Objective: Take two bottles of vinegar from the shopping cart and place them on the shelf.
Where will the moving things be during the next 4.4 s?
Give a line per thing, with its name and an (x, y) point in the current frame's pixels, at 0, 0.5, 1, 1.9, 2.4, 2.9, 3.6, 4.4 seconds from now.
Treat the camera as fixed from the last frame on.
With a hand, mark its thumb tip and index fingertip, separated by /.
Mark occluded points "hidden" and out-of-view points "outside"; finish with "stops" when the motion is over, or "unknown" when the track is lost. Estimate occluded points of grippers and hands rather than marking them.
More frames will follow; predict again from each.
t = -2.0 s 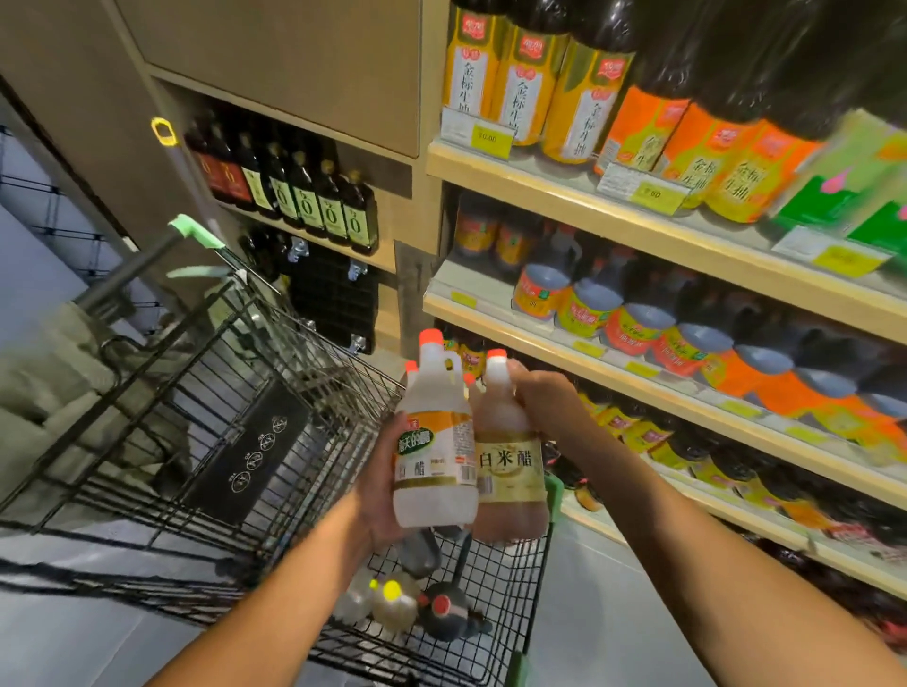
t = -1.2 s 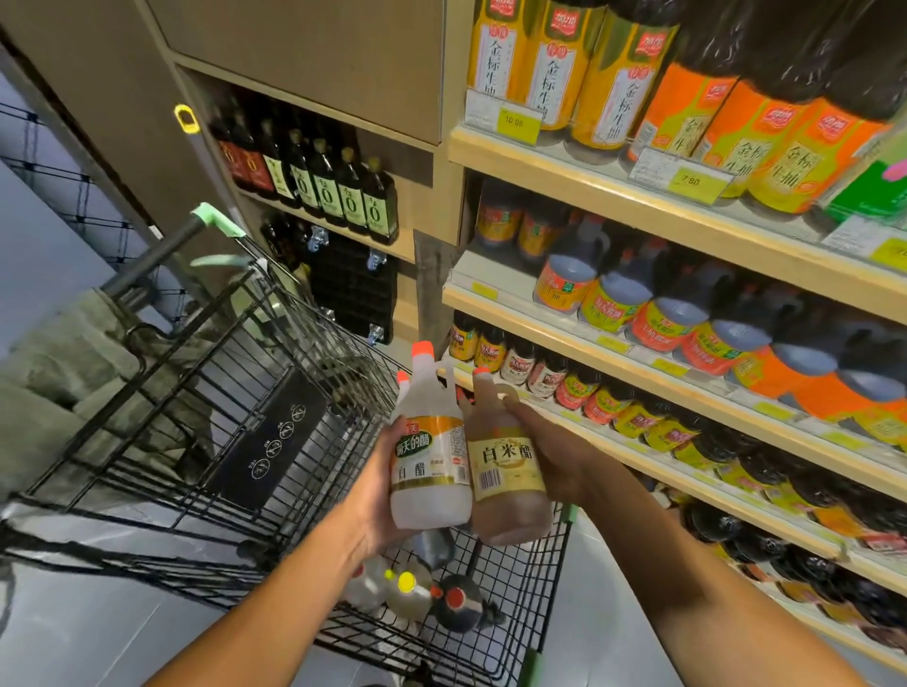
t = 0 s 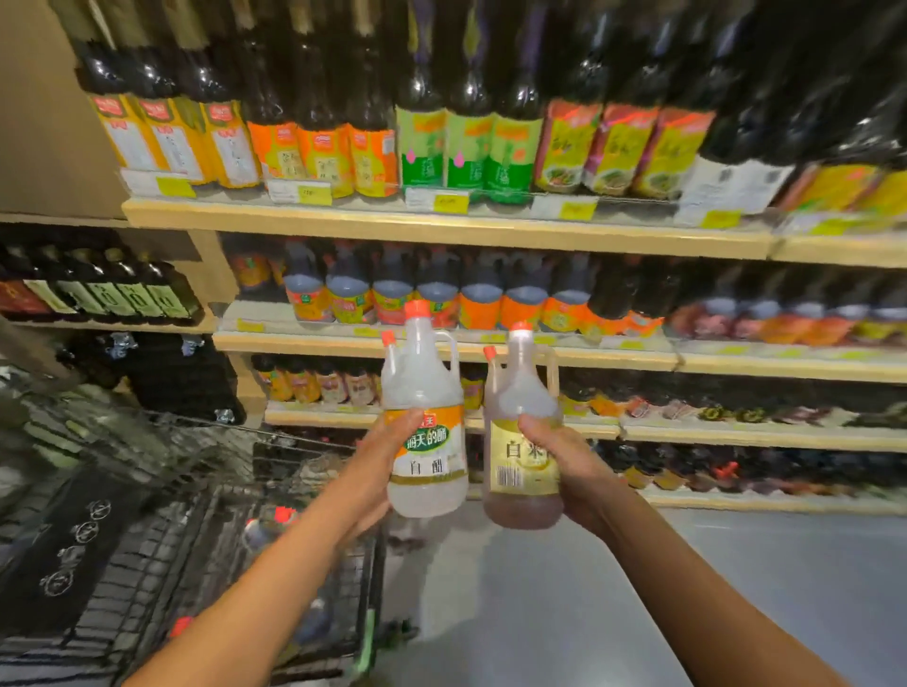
clear white vinegar jug with red cap and orange-white label: (424, 428) (784, 461) outside outside outside outside outside outside
amber rice vinegar jug with red cap and yellow label: (522, 442) outside outside outside outside outside outside outside
left hand: (437, 412)/(442, 409) (834, 502)/(782, 451) outside outside outside outside outside outside
right hand: (516, 425)/(500, 429) outside outside outside outside outside outside outside

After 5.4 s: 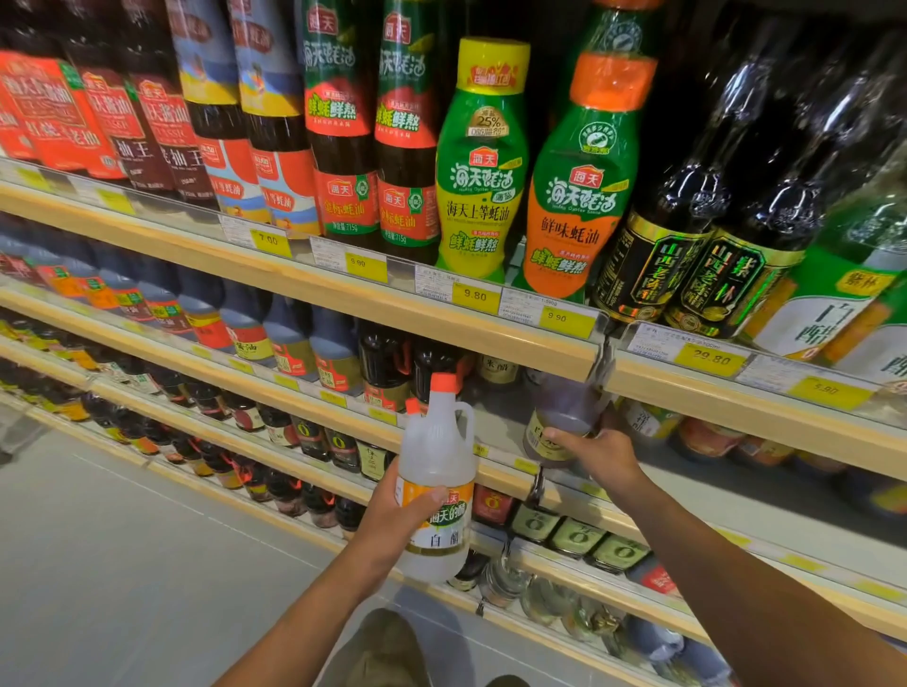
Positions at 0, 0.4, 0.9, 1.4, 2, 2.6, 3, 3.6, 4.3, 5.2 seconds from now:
clear white vinegar jug with red cap and orange-white label: (435, 490) (432, 481) (410, 474) (458, 476) (546, 491) (575, 428) (577, 416) (581, 417) (548, 411) (524, 407)
amber rice vinegar jug with red cap and yellow label: (563, 414) (552, 415) (488, 395) stops
left hand: (449, 495)/(434, 457) (445, 486)/(432, 453) (422, 477)/(414, 449) (451, 448)/(461, 448) (525, 448)/(559, 465) (509, 443)/(508, 432) (490, 448)/(487, 423) (483, 451)/(482, 425) (475, 455)/(473, 415) (297, 468)/(275, 405)
right hand: (544, 433)/(564, 444) (538, 428)/(560, 416) (476, 394)/(497, 397) (532, 424)/(539, 413) (549, 487)/(533, 483) (566, 407)/(560, 419) (565, 413)/(571, 404) (568, 457)/(588, 418) (538, 446)/(564, 404) (381, 485)/(402, 380)

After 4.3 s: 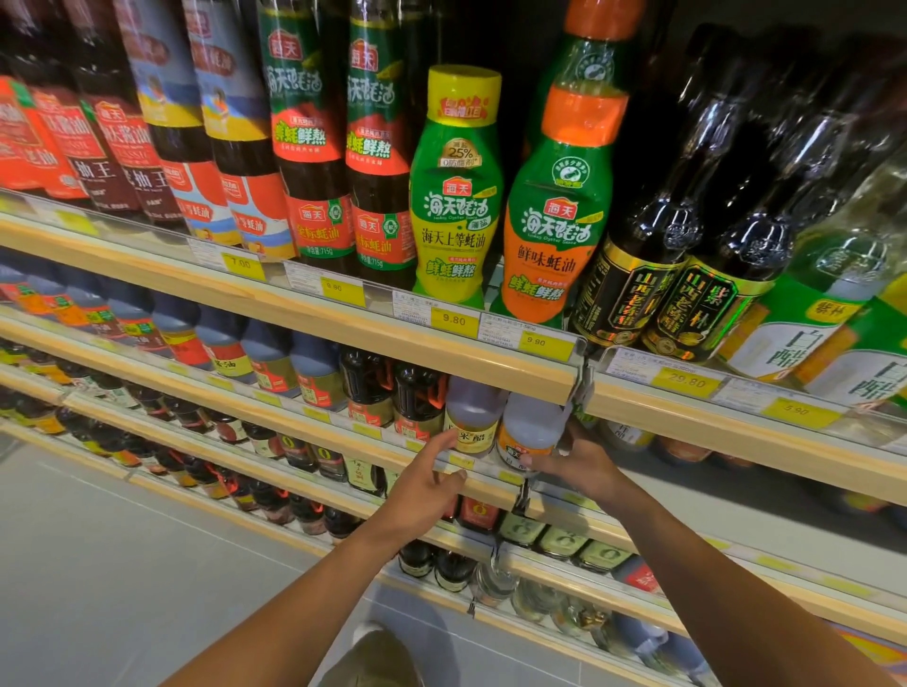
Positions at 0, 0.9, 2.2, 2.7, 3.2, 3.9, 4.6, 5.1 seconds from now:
clear white vinegar jug with red cap and orange-white label: (531, 426) (505, 432) hidden hidden hidden hidden hidden hidden
left hand: (460, 472)/(457, 431) (278, 497)/(254, 433) outside outside outside outside outside outside
right hand: (522, 461)/(548, 416) (364, 512)/(383, 405) outside outside outside outside outside outside

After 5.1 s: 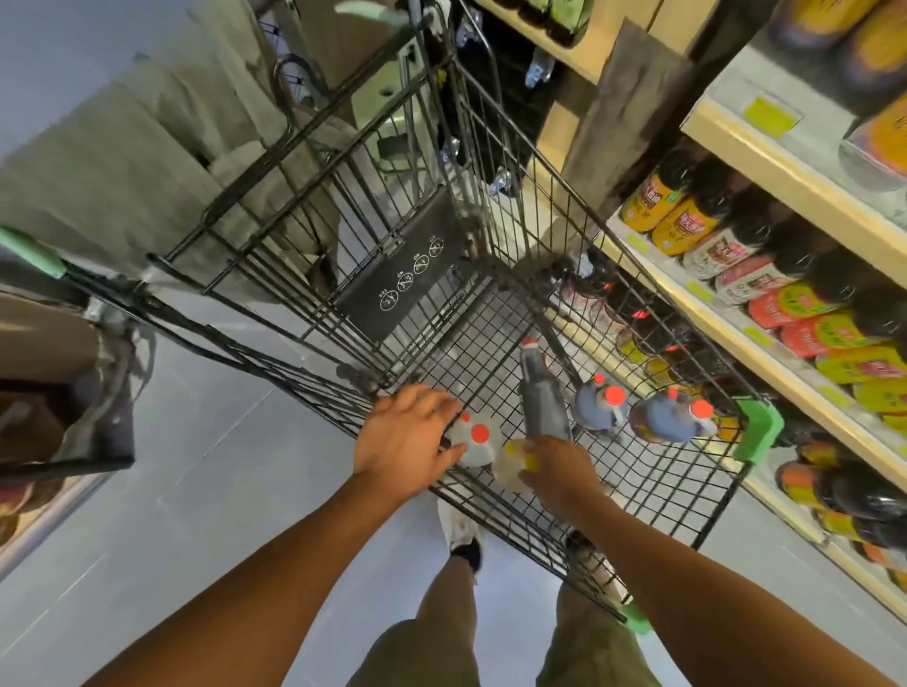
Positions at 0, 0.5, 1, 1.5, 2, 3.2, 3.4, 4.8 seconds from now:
pale vinegar jug with yellow cap: (514, 466) (541, 435) (469, 409) (427, 351) (425, 347) (529, 315) (660, 347) hidden
clear white vinegar jug with red cap and green label: (472, 441) (472, 441) (472, 441) (472, 441) (476, 441) (724, 331) outside hidden
left hand: (460, 446)/(447, 406) (482, 451)/(470, 414) (479, 437)/(477, 386) (452, 378)/(394, 333) (454, 379)/(394, 328) (573, 290)/(556, 283) (779, 362)/(711, 323) unknown
right hand: (523, 470)/(522, 447) (536, 398)/(540, 368) (451, 336)/(451, 297) (502, 455)/(511, 416) (470, 475)/(490, 404) (819, 287)/(663, 284) outside/(880, 319) unknown

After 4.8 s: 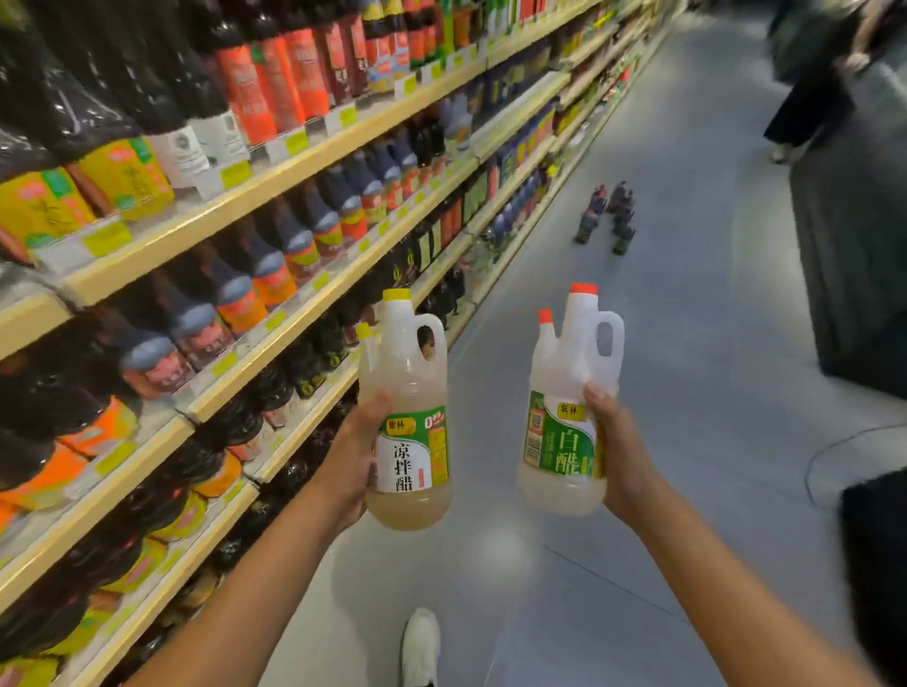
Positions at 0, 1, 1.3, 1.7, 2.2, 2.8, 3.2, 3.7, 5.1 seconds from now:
pale vinegar jug with yellow cap: (405, 425) (636, 179) (634, 151) (650, 116) (652, 92) (568, 80) (539, 86) (534, 100) (514, 118)
clear white vinegar jug with red cap and green label: (568, 416) (746, 215) (734, 173) (734, 133) (726, 102) (621, 75) (568, 71) (542, 88) (491, 100)
left hand: (399, 392)/(421, 392) (654, 147)/(639, 182) (646, 125)/(635, 149) (657, 96)/(655, 114) (665, 67)/(644, 93) (570, 67)/(565, 76) (540, 71)/(526, 87) (532, 86)/(516, 99) (512, 102)/(498, 122)
right hand: (579, 393)/(544, 393) (755, 197)/(733, 217) (740, 157)/(726, 176) (738, 121)/(728, 137) (725, 99)/(719, 106) (617, 75)/(611, 80) (565, 64)/(553, 80) (537, 84)/(524, 100) (491, 99)/(482, 109)

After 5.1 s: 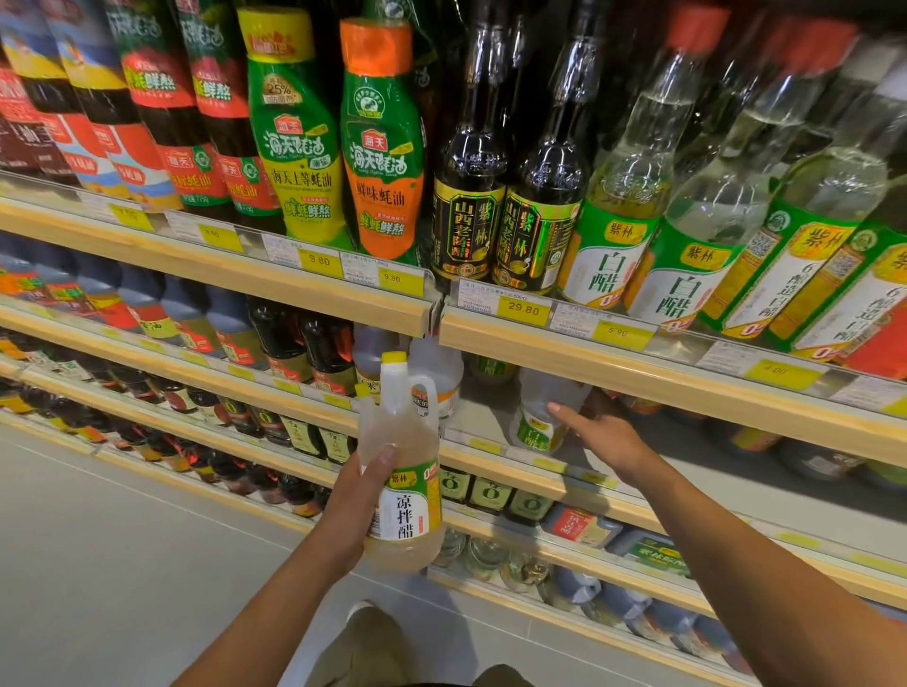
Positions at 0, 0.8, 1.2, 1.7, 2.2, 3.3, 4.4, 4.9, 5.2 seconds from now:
pale vinegar jug with yellow cap: (400, 476) (381, 474) (440, 479) (535, 497) (569, 447) (553, 411) (531, 403) hidden hidden
clear white vinegar jug with red cap and green label: (546, 408) (487, 395) (491, 394) (491, 394) (491, 394) (491, 394) (491, 394) hidden hidden
left hand: (397, 446)/(405, 440) (376, 449)/(389, 438) (440, 447)/(441, 437) (533, 460)/(544, 463) (512, 458)/(508, 432) (487, 470)/(483, 432) (225, 502)/(198, 423) outside outside
right hand: (546, 408)/(558, 405) (485, 382)/(502, 368) (520, 427)/(518, 419) (540, 494)/(531, 478) (556, 437)/(557, 433) (539, 434)/(551, 424) (428, 473)/(489, 397) outside outside

